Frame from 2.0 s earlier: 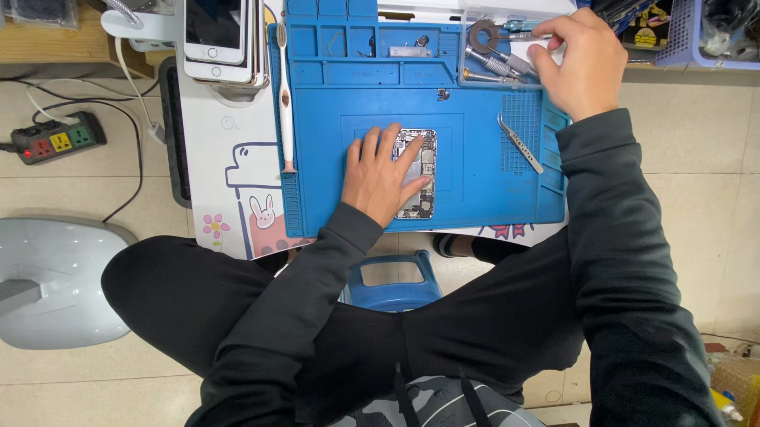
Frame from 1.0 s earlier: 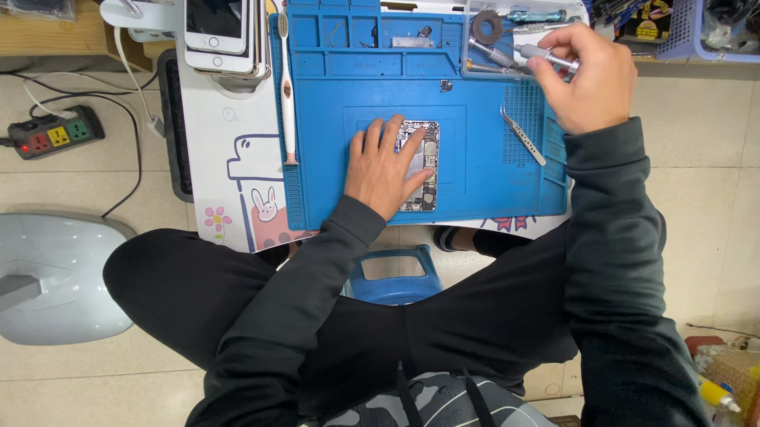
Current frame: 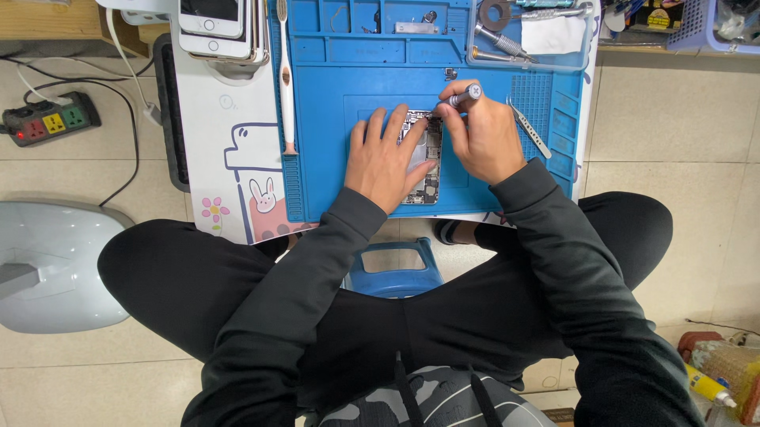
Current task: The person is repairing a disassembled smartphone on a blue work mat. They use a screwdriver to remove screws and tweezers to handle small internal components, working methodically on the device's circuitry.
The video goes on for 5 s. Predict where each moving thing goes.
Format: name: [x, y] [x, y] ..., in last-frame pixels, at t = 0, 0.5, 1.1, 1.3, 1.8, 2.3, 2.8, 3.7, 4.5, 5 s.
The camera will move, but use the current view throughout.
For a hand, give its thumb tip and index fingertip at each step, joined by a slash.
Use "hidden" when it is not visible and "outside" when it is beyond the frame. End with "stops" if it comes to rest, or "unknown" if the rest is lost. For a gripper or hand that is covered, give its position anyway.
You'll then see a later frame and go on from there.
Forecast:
grey precision screwdriver: [461, 100] [452, 102] [446, 104] [437, 107] hidden hidden hidden [433, 114] hidden hidden
right hand: [444, 105]/[447, 96] [439, 107]/[440, 98] [432, 102]/[438, 84] [436, 80]/[457, 98] [448, 96]/[436, 82] [450, 103]/[437, 95] [446, 98]/[435, 89] [450, 109]/[437, 95] [424, 108]/[450, 113] [424, 103]/[453, 114]

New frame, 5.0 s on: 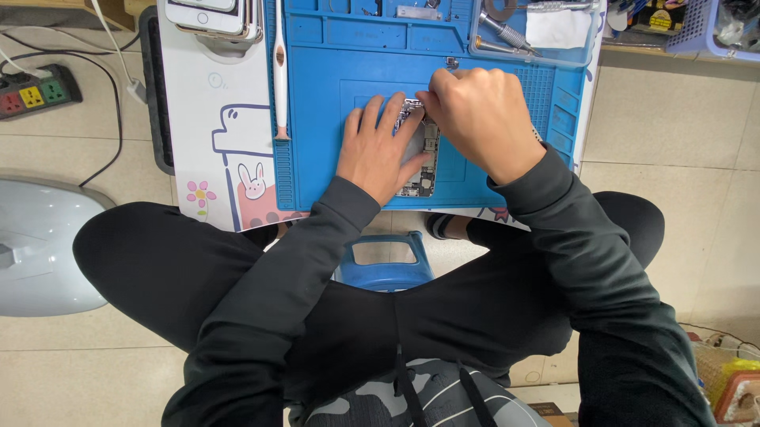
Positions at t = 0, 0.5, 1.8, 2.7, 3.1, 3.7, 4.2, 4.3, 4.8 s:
grey precision screwdriver: hidden hidden hidden [434, 102] [476, 91] [465, 87] [451, 92] [451, 92] [450, 98]
right hand: [424, 92]/[454, 104] [449, 94]/[428, 97] [450, 96]/[426, 93] [434, 95]/[438, 95] [456, 92]/[476, 81] [449, 87]/[447, 88] [435, 92]/[439, 92] [434, 93]/[439, 92] [426, 93]/[443, 68]

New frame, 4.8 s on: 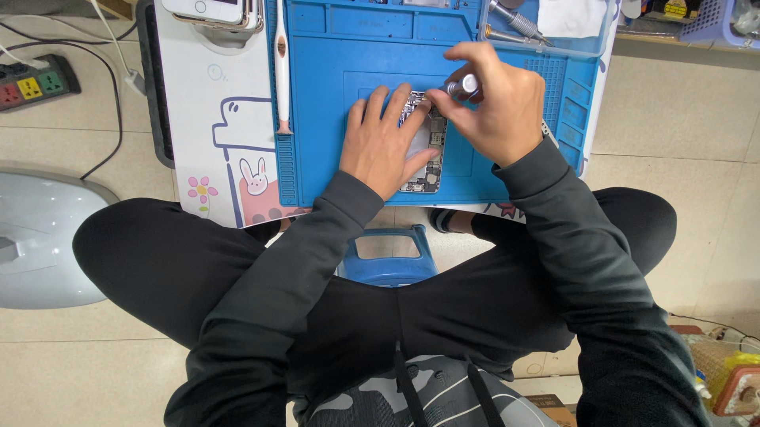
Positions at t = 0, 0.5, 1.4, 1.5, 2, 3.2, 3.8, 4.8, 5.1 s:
grey precision screwdriver: [457, 90] [450, 92] [439, 94] [438, 96] hidden hidden hidden hidden [527, 30]
left hand: [439, 150]/[424, 101] [441, 149]/[425, 101] [438, 149]/[424, 102] [438, 149]/[423, 103] [436, 152]/[425, 100] [423, 164]/[430, 89] [426, 166]/[428, 93] [425, 167]/[429, 84] [423, 163]/[427, 93]
right hand: [433, 85]/[451, 58] [455, 72]/[434, 60] [441, 89]/[441, 89] [444, 90]/[441, 90] [436, 86]/[437, 76] [441, 75]/[442, 81] [419, 85]/[434, 77] [446, 70]/[436, 60] [547, 24]/[534, 22]

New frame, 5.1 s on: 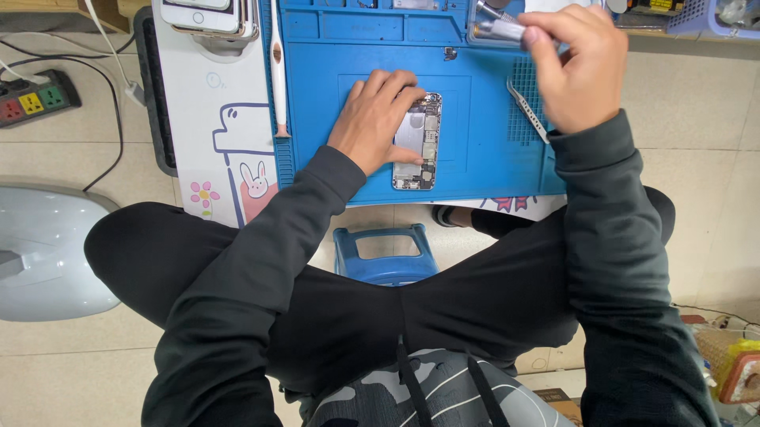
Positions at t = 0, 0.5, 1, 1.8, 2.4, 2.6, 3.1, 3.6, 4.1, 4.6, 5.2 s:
grey precision screwdriver: [513, 30] [553, 17] [540, 27] stops
curved metal tweezers: [528, 113] [528, 113] [528, 113] [514, 94] [467, 97] [464, 99] [451, 97] [449, 98] [458, 94] [497, 114] [490, 113]
right hand: [533, 24]/[520, 22] [554, 16]/[554, 5] [519, 82]/[536, 80] [489, 98]/[495, 93] [443, 97]/[442, 97] [441, 98]/[440, 99] [437, 97]/[434, 98] [435, 98]/[432, 98] [439, 94]/[437, 95] [504, 96]/[487, 95] [552, 15]/[556, 8]

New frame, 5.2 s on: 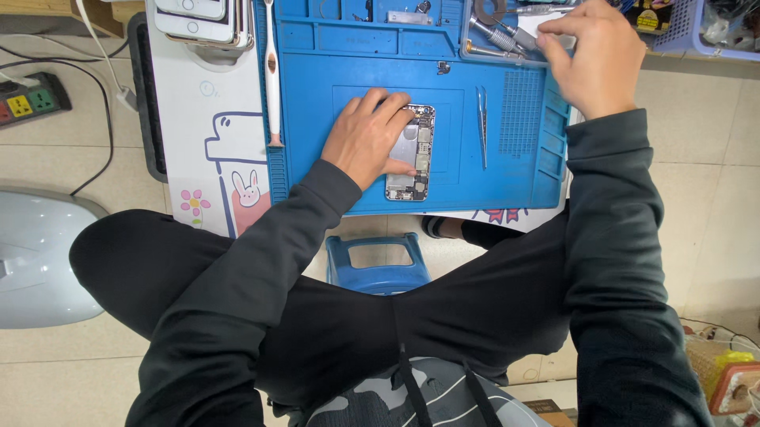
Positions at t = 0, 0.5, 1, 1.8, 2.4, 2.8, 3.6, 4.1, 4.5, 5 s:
silver screwdriver with wide round cap: [543, 9] [542, 13] [560, 75] [455, 104] [452, 103] [452, 102] [450, 103] [439, 105] hidden hidden
right hand: [542, 33]/[546, 27] [541, 15]/[552, 4] [534, 66]/[542, 63] [440, 105]/[439, 107] [437, 106]/[436, 108] [437, 105]/[436, 106] [436, 106]/[436, 107] [423, 102]/[433, 85] [427, 94]/[425, 84] [432, 89]/[437, 92]

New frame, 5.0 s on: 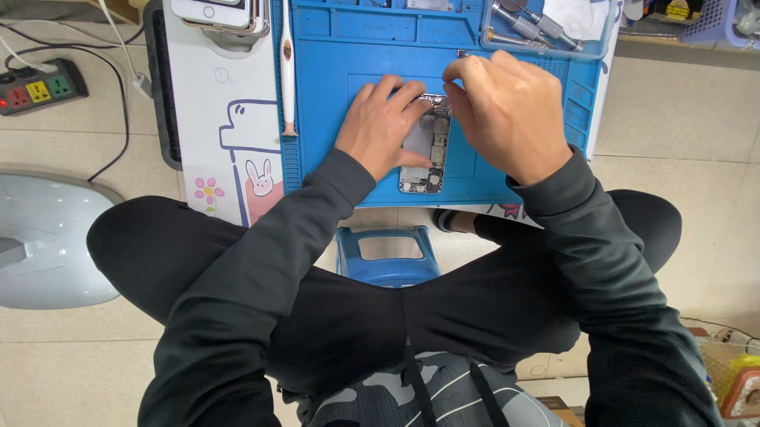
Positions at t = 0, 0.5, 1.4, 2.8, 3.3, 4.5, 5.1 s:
silver screwdriver with wide round cap: hidden hidden [474, 104] [599, 14] [577, 20] [585, 15] [585, 15]
curved metal tweezers: [505, 119] [505, 119] [505, 119] [505, 119] [505, 119] [532, 86] [512, 89]
left hand: [427, 164]/[425, 103] [428, 164]/[424, 107] [428, 164]/[427, 103] [430, 99]/[428, 100] [433, 98]/[432, 96] [439, 107]/[444, 104] [441, 112]/[447, 109]
right hand: [454, 76]/[459, 80] [453, 87]/[450, 80] [464, 97]/[463, 96] [587, 4]/outside [583, 19]/[575, 15] [497, 90]/[493, 90] [480, 90]/[474, 99]

